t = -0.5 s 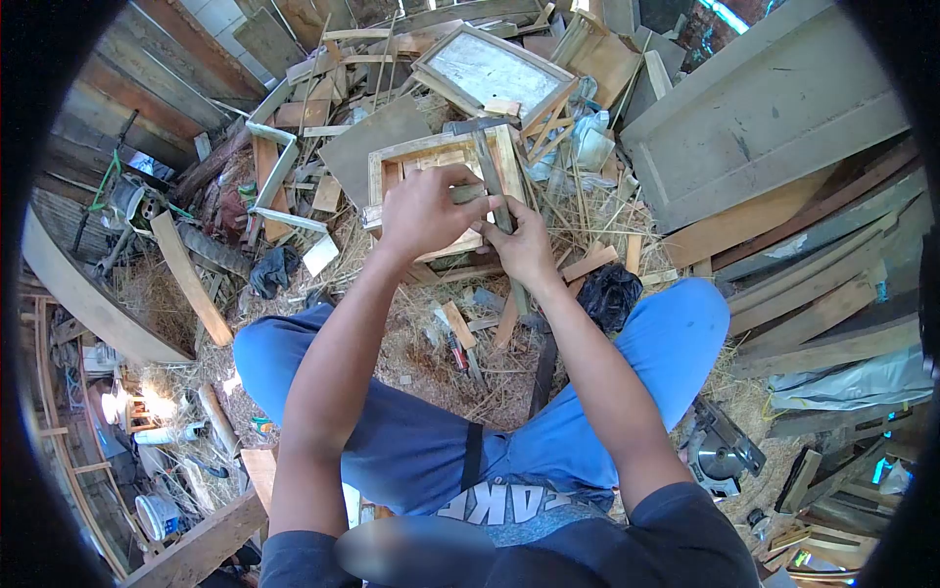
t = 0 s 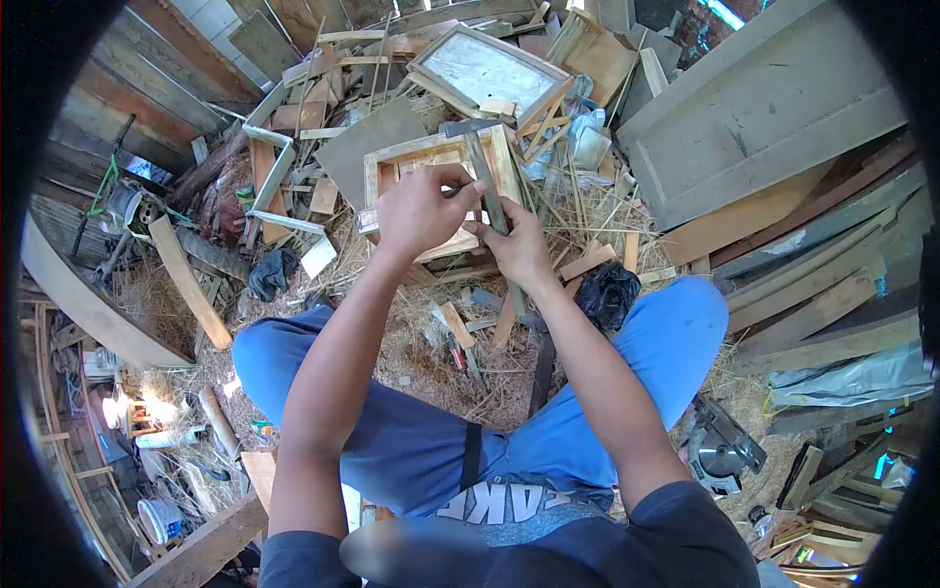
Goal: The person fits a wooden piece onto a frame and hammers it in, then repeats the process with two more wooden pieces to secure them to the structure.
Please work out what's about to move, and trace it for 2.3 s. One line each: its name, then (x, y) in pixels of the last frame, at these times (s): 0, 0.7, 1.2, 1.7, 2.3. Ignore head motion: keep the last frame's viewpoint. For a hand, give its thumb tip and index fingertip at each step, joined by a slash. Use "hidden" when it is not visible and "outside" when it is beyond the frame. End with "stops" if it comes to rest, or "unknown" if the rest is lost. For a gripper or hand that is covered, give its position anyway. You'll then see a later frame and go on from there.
left hand: (484, 184)/(465, 190) (483, 185)/(462, 189) (489, 207)/(469, 184) stops

